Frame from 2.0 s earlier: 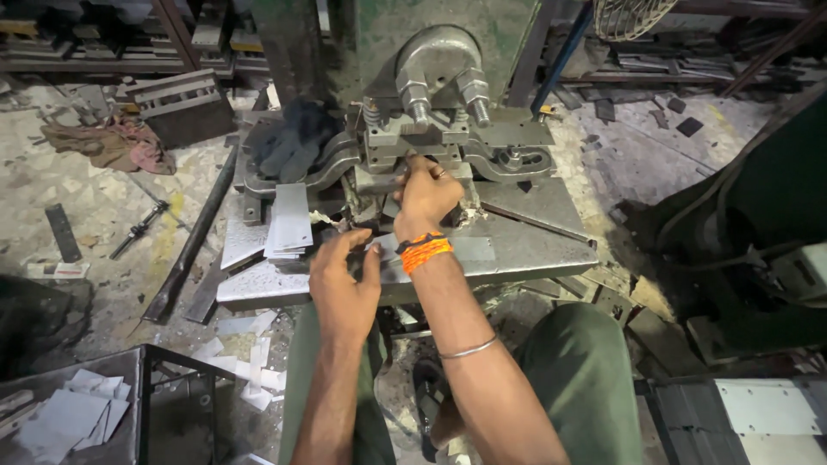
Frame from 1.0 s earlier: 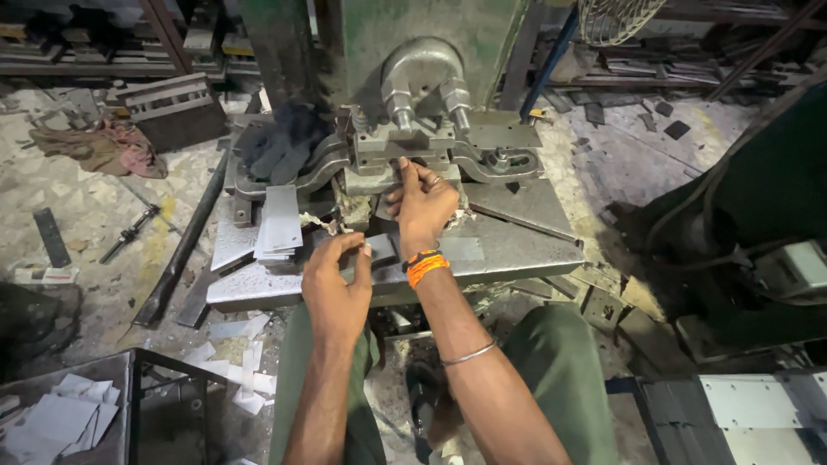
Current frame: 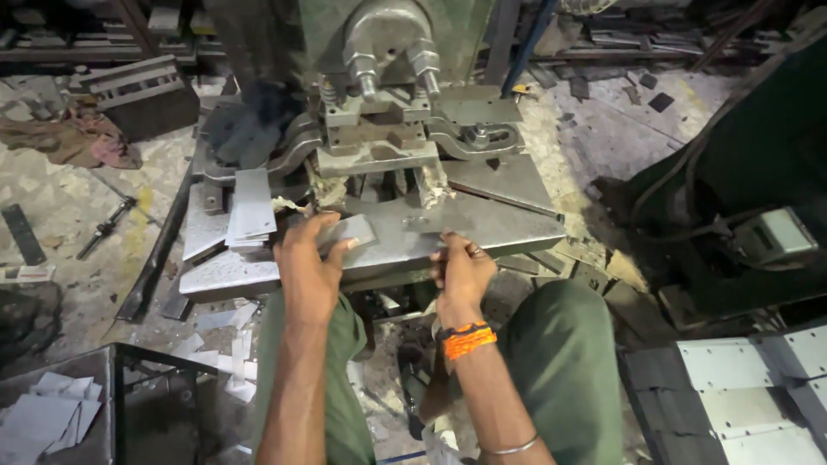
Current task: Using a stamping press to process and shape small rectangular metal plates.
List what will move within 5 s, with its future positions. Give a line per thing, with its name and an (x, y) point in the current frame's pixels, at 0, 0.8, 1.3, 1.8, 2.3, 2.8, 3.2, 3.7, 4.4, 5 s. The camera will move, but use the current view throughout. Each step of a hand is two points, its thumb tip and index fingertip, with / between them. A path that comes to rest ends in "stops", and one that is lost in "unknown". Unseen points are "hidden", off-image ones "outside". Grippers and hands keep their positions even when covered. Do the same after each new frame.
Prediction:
small rectangular metal plate: hidden (372, 227) (380, 137) (383, 129) (383, 127) (384, 132) (390, 144) (443, 218) stops
left hand: (352, 243)/(335, 217) (369, 246)/(347, 197) (349, 230)/(321, 198) (346, 230)/(316, 195) (349, 231)/(315, 194) (353, 236)/(321, 199) (351, 246)/(333, 214) (350, 245)/(333, 217) (341, 263)/(331, 215) (344, 261)/(321, 219)
right hand: (448, 233)/(446, 244) (385, 236)/(382, 254) (381, 135)/(378, 139) (381, 128)/(372, 144) (379, 133)/(369, 145) (379, 134)/(370, 145) (392, 159)/(393, 170) (446, 229)/(445, 244) (354, 249)/(360, 222) (369, 228)/(363, 219)

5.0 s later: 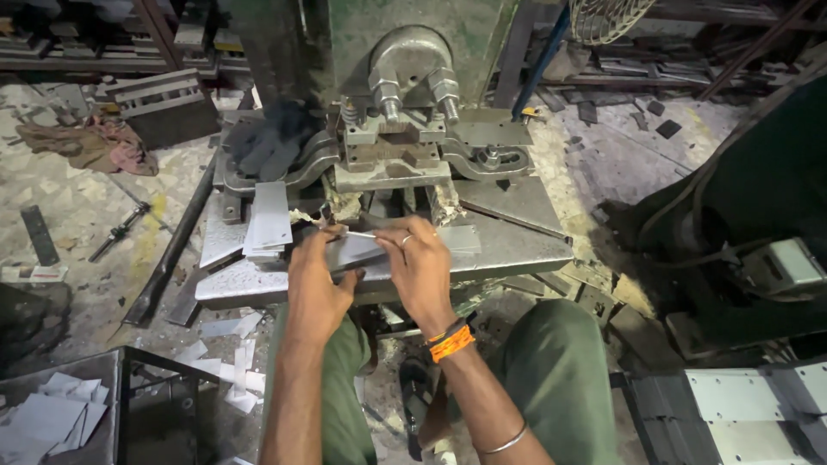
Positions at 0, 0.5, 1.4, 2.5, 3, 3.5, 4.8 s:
left hand: (357, 273)/(338, 232) (353, 275)/(340, 234) (352, 276)/(329, 221) (356, 259)/(330, 217) (366, 246)/(377, 221) (371, 255)/(366, 229) (345, 250)/(340, 231)
right hand: (384, 242)/(378, 233) (371, 278)/(356, 242) (374, 264)/(376, 244) (378, 254)/(377, 231) (388, 239)/(395, 232) (394, 234)/(399, 223) (391, 153)/(392, 163)

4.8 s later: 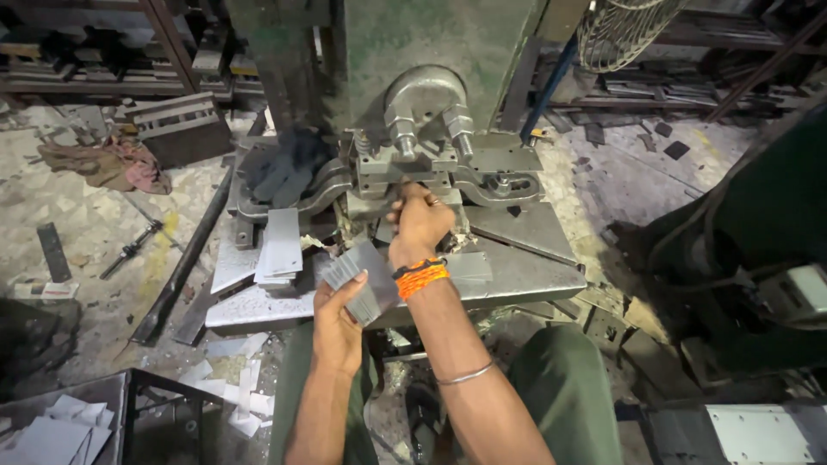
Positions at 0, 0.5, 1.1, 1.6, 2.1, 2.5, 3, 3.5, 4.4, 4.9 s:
small rectangular metal plate: (411, 180) (411, 180) (413, 182) (416, 190) (467, 267) (473, 265) (473, 265) (473, 265) (473, 265) hidden
small rectangular metal plate: hidden hidden hidden hidden hidden (397, 270) (416, 181) (418, 176) (415, 185) (457, 257)
left hand: (359, 279)/(354, 260) (362, 284)/(357, 263) (376, 292)/(358, 252) (362, 290)/(346, 262) (386, 290)/(367, 265) (389, 287)/(372, 267) (378, 278)/(365, 265) (379, 278)/(364, 265) (356, 272)/(362, 261) (355, 288)/(363, 257)
right hand: (405, 182)/(405, 191) (409, 185)/(401, 195) (411, 185)/(403, 191) (420, 207)/(420, 216) (459, 274)/(455, 290) (419, 273)/(416, 278) (407, 189)/(406, 194) (416, 180)/(411, 189) (413, 188)/(409, 191) (460, 266)/(458, 272)

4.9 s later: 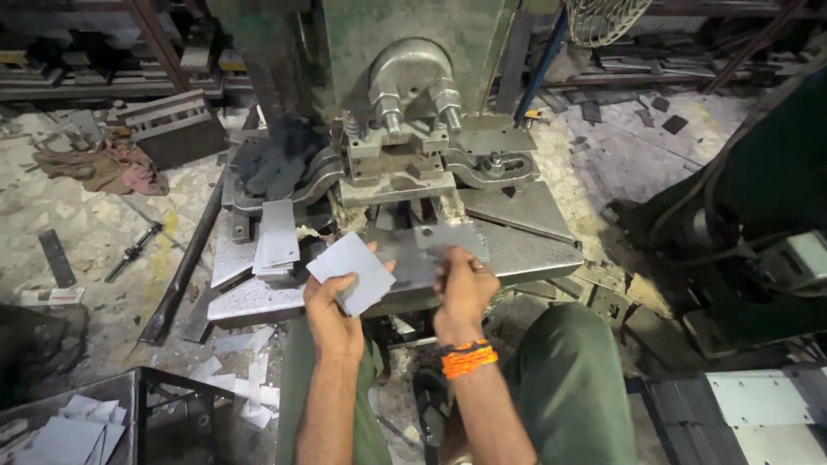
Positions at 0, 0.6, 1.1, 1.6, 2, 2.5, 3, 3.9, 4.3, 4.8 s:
small rectangular metal plate: (445, 239) (454, 250) (459, 249) (459, 249) (459, 249) (459, 249) (459, 249) hidden hidden hidden
small rectangular metal plate: hidden hidden (383, 262) (402, 166) (397, 163) (397, 162) (396, 170) (455, 251) stops
small rectangular metal plate: hidden hidden hidden hidden hidden hidden hidden hidden (400, 233) (395, 168)
left hand: (342, 275)/(349, 245) (368, 276)/(348, 256) (362, 270)/(349, 256) (334, 267)/(340, 247) (329, 267)/(338, 246) (327, 266)/(339, 245) (325, 269)/(338, 244) (364, 273)/(344, 255) (357, 264)/(350, 255) (336, 264)/(348, 252)
right hand: (448, 248)/(446, 254) (462, 258)/(463, 271) (404, 258)/(402, 263) (395, 167)/(392, 176) (400, 166)/(395, 173) (393, 167)/(385, 181) (394, 169)/(387, 179) (453, 256)/(448, 271) (409, 244)/(414, 246) (386, 170)/(386, 181)

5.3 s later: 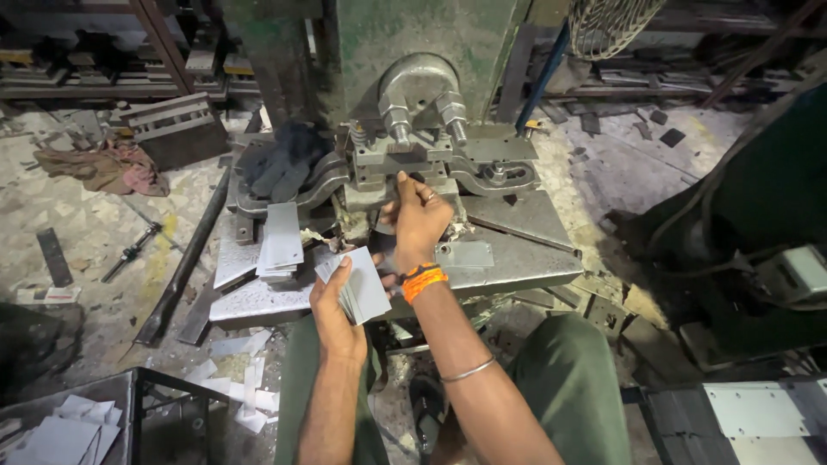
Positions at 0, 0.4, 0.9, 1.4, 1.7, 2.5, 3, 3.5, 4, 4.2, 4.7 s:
small rectangular metal plate: (404, 168) (407, 168) (406, 174) (459, 250) (460, 252) (469, 254) (469, 254) (469, 254) (469, 254) (469, 254) hidden
small rectangular metal plate: hidden hidden hidden hidden hidden (405, 170) (406, 167) (406, 167) (405, 174) (412, 168) (457, 254)
left hand: (344, 263)/(354, 251) (342, 263)/(355, 250) (338, 266)/(357, 249) (360, 275)/(357, 246) (377, 275)/(363, 250) (341, 262)/(355, 252) (338, 263)/(354, 249) (339, 266)/(358, 248) (373, 275)/(355, 245) (377, 276)/(355, 251) (384, 286)/(360, 252)
right hand: (403, 174)/(395, 185) (403, 174)/(394, 181) (404, 175)/(403, 182) (460, 258)/(454, 264) (460, 258)/(456, 272) (398, 174)/(392, 174) (405, 168)/(401, 183) (404, 172)/(396, 183) (407, 174)/(401, 181) (414, 176)/(416, 186) (463, 261)/(457, 267)

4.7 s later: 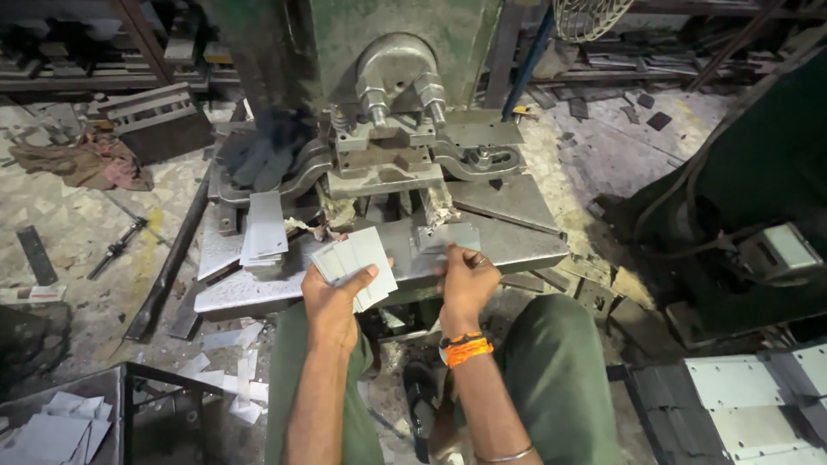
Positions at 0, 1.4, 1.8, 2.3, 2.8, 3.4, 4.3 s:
small rectangular metal plate: hidden (395, 153) (398, 156) (396, 152) (397, 151) (397, 159) (453, 239)
left hand: (376, 271)/(351, 238) (365, 259)/(344, 242) (364, 262)/(345, 244) (365, 259)/(343, 242) (358, 256)/(335, 242) (347, 253)/(359, 240) (381, 281)/(351, 235)
right hand: (454, 245)/(449, 252) (395, 153)/(392, 161) (388, 159)/(386, 167) (393, 160)/(387, 170) (393, 159)/(387, 167) (393, 156)/(387, 162) (446, 245)/(440, 249)

